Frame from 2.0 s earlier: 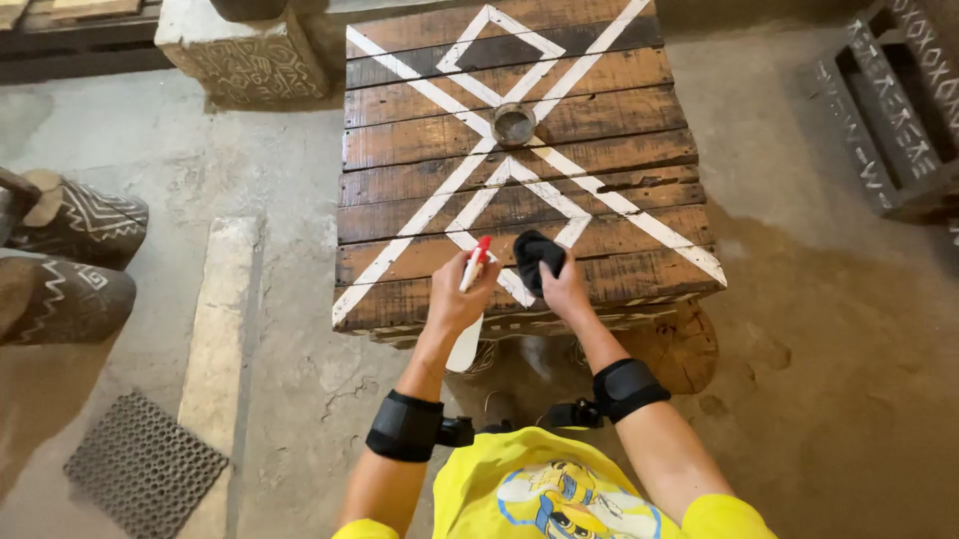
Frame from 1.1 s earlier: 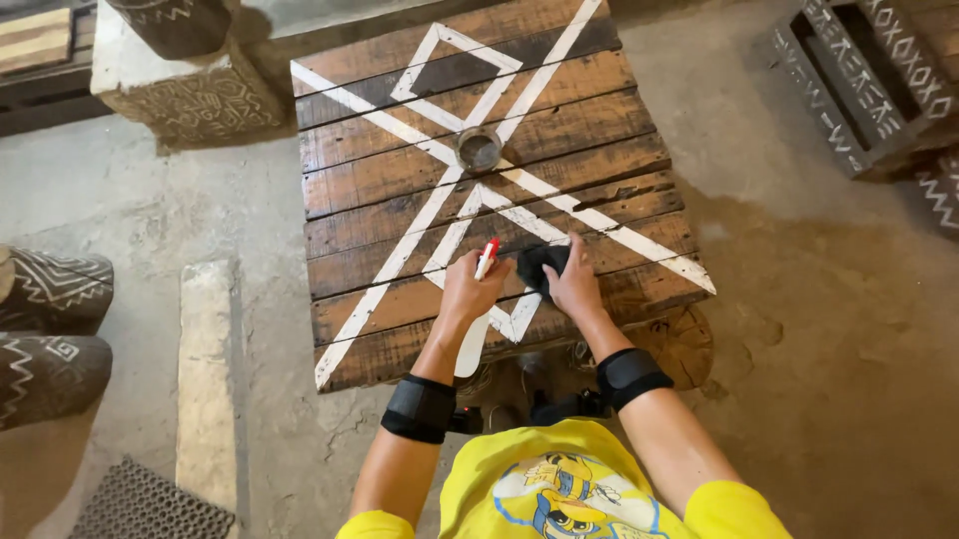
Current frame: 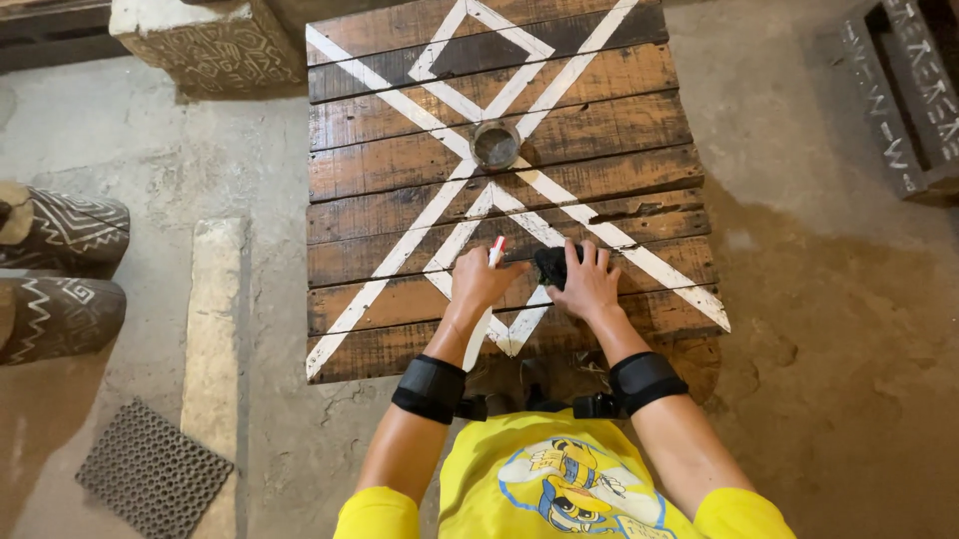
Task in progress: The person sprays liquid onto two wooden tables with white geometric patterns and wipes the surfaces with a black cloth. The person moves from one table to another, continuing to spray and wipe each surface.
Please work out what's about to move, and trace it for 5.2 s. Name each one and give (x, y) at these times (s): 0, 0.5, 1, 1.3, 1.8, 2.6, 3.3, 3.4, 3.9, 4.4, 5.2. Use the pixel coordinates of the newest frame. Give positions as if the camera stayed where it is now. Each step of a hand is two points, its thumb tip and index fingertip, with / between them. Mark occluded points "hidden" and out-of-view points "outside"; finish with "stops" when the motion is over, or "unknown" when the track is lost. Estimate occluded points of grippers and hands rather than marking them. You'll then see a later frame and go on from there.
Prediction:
white spray bottle with red nozzle: (484, 293) (485, 279) (467, 254) (434, 245) (412, 235) (419, 223) (458, 231) (453, 233) (426, 246) (392, 274) (439, 274)
black cloth: (554, 265) (552, 250) (532, 206) (547, 186) (499, 186) (468, 192) (539, 175) (544, 173) (530, 192) (443, 223) (546, 217)
left hand: (528, 266)/(492, 272) (527, 251)/(491, 267) (502, 216)/(473, 225) (464, 207)/(443, 214) (443, 197)/(423, 201) (448, 187)/(431, 190) (489, 195)/(471, 200) (485, 196)/(467, 198) (452, 207)/(432, 214) (418, 238)/(402, 243) (467, 237)/(451, 246)
right hand: (550, 293)/(572, 239) (549, 279)/(568, 230) (536, 223)/(544, 187) (524, 210)/(534, 168) (476, 211)/(488, 173) (481, 230)/(464, 206) (520, 194)/(550, 150) (526, 189)/(548, 150) (522, 217)/(527, 177) (450, 254)/(429, 221) (541, 243)/(540, 204)

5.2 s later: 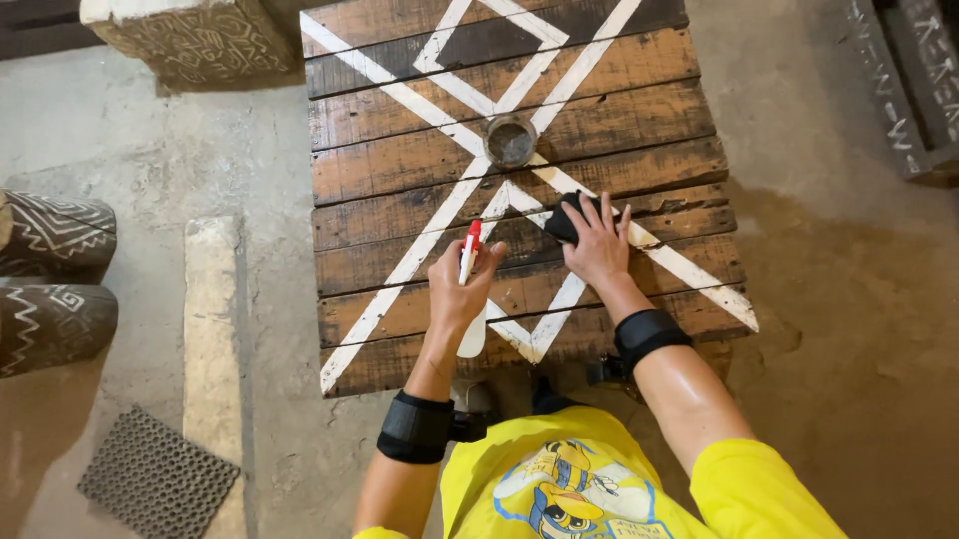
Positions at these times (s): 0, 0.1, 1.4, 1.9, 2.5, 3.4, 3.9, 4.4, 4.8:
white spray bottle with red nozzle: (470, 286) (475, 284) (421, 346) (457, 338) (505, 346) (427, 387) (457, 409) (511, 411) (505, 417)
black cloth: (571, 217) (579, 215) (465, 271) (527, 249) (614, 248) (479, 289) (550, 304) (620, 306) (618, 281)
left hand: (500, 247)/(481, 255) (504, 244)/(487, 251) (449, 315)/(435, 309) (487, 303)/(469, 301) (529, 308)/(512, 309) (451, 351)/(435, 351) (491, 382)/(479, 371) (552, 388)/(524, 382) (547, 397)/(517, 379)
right hand: (566, 245)/(564, 204) (572, 239)/(580, 200) (462, 299)/(453, 265) (525, 280)/(524, 234) (594, 271)/(612, 230) (476, 319)/(463, 278) (559, 325)/(554, 287) (619, 319)/(636, 289) (614, 299)/(629, 263)

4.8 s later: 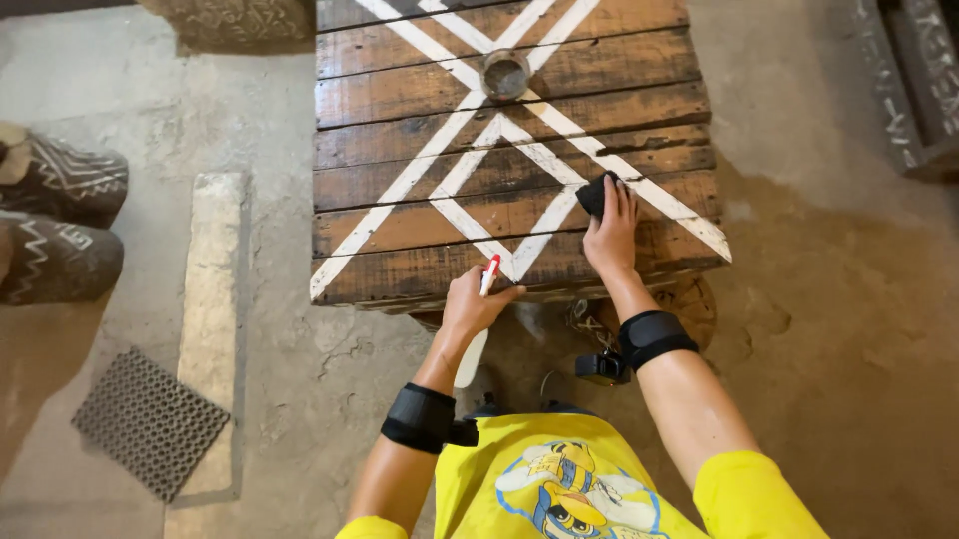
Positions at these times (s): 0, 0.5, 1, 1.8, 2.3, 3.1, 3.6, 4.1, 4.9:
white spray bottle with red nozzle: (481, 310) (438, 279) (402, 275) (457, 270) (417, 279) (422, 300) (461, 309) (445, 309) (373, 308)
black cloth: (598, 196) (517, 197) (453, 221) (574, 208) (504, 229) (458, 251) (554, 239) (511, 261) (444, 248)
left hand: (521, 290)/(495, 278) (469, 254)/(447, 246) (432, 256)/(410, 244) (487, 252)/(470, 241) (445, 261)/(429, 254) (451, 284)/(435, 272) (490, 290)/(474, 283) (473, 290)/(453, 283) (397, 286)/(384, 279)
right hand: (594, 215)/(609, 177) (502, 222)/(505, 178) (445, 254)/(433, 213) (564, 231)/(573, 195) (499, 261)/(489, 220) (451, 286)/(438, 253) (551, 264)/(550, 225) (511, 293)/(505, 246) (448, 246)/(452, 232)

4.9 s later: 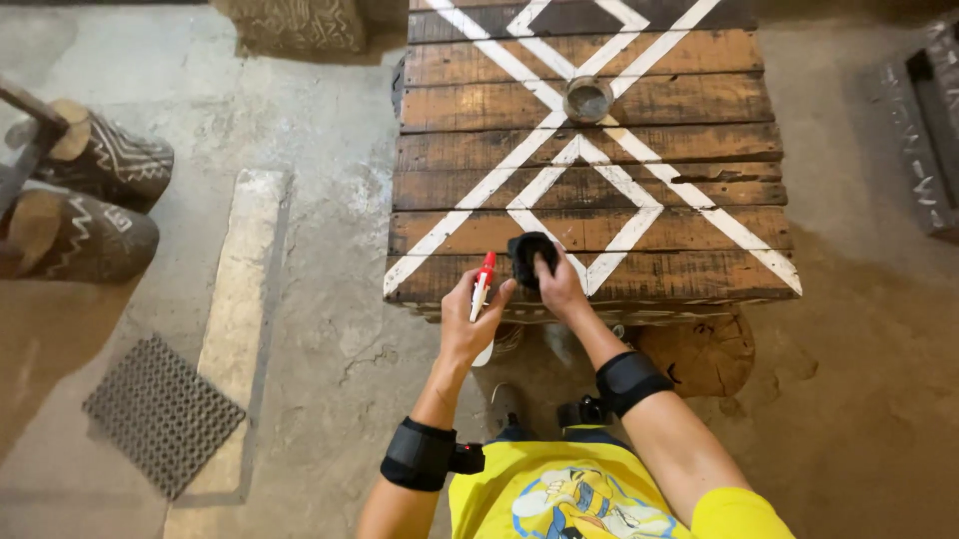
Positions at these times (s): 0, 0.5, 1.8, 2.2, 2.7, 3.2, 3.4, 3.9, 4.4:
white spray bottle with red nozzle: (481, 304) (548, 286) (724, 210) (723, 197) (729, 195) (727, 202) (724, 194) (723, 179) (727, 137)
black cloth: (530, 256) (598, 254) (736, 195) (738, 190) (750, 197) (742, 198) (749, 172) (782, 139) (769, 113)
left hand: (510, 284)/(492, 277) (581, 268)/(562, 257) (782, 181)/(731, 185) (783, 173)/(727, 177) (784, 173)/(736, 182) (775, 172)/(724, 181) (775, 168)/(722, 180) (778, 152)/(728, 167) (779, 107)/(732, 124)
right hand: (536, 254)/(538, 241) (579, 280)/(604, 229) (729, 217)/(743, 179) (729, 215)/(741, 174) (739, 217)/(743, 185) (747, 220)/(743, 181) (749, 192)/(758, 152) (775, 154)/(801, 124) (752, 127)/(779, 97)

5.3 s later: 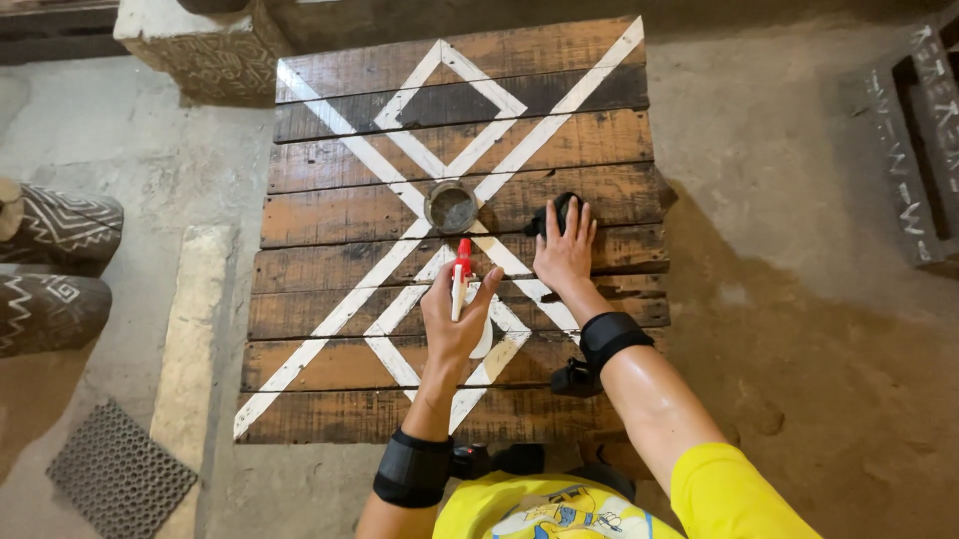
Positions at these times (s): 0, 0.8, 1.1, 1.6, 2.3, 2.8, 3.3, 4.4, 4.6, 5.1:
white spray bottle with red nozzle: (466, 295) (470, 305) (469, 284) (480, 279) (531, 257) (534, 254) (502, 254) (479, 289) (487, 292) (501, 303)
black cloth: (556, 216) (497, 230) (499, 217) (497, 205) (592, 184) (636, 184) (603, 168) (498, 217) (512, 226) (612, 223)
left hand: (498, 274)/(478, 269) (498, 282)/(481, 275) (498, 257)/(482, 257) (514, 243)/(494, 243) (575, 224)/(551, 230) (578, 221)/(552, 228) (538, 219)/(519, 232) (508, 252)/(493, 259) (516, 253)/(500, 263) (535, 266)/(519, 273)
right hand: (538, 236)/(552, 199) (492, 257)/(489, 217) (503, 242)/(491, 207) (494, 234)/(489, 198) (600, 210)/(593, 172) (615, 205)/(638, 173) (586, 185)/(599, 154) (510, 241)/(494, 205) (530, 250)/(499, 223) (614, 249)/(611, 211)

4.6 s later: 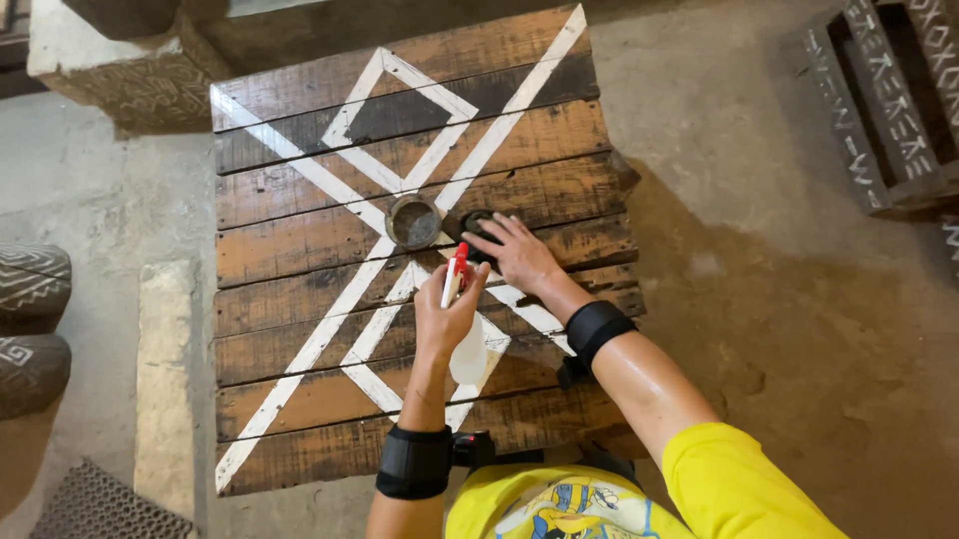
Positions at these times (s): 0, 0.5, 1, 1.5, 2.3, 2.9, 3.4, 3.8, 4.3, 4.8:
white spray bottle with red nozzle: (460, 310) (475, 320) (466, 335) (433, 371) (493, 368) (469, 380) (438, 398) (439, 405) (496, 412) (547, 443)
black cloth: (478, 234) (579, 218) (563, 223) (461, 264) (585, 249) (582, 267) (491, 287) (457, 315) (544, 304) (614, 301)
left hand: (484, 267)/(470, 278) (505, 278)/(490, 286) (496, 296)/(480, 301) (456, 329)/(447, 334) (522, 328)/(508, 331) (494, 337)/(480, 344) (461, 356)/(449, 356) (462, 364)/(452, 361) (524, 369)/(506, 367) (578, 400)/(553, 401)
right hand: (500, 256)/(465, 232) (584, 244)/(576, 206) (549, 244)/(560, 209) (456, 291)/(444, 257) (589, 277)/(586, 235) (572, 287)/(579, 258) (488, 312)/(482, 279) (449, 357)/(448, 322) (544, 331)/(541, 288) (615, 330)/(626, 287)

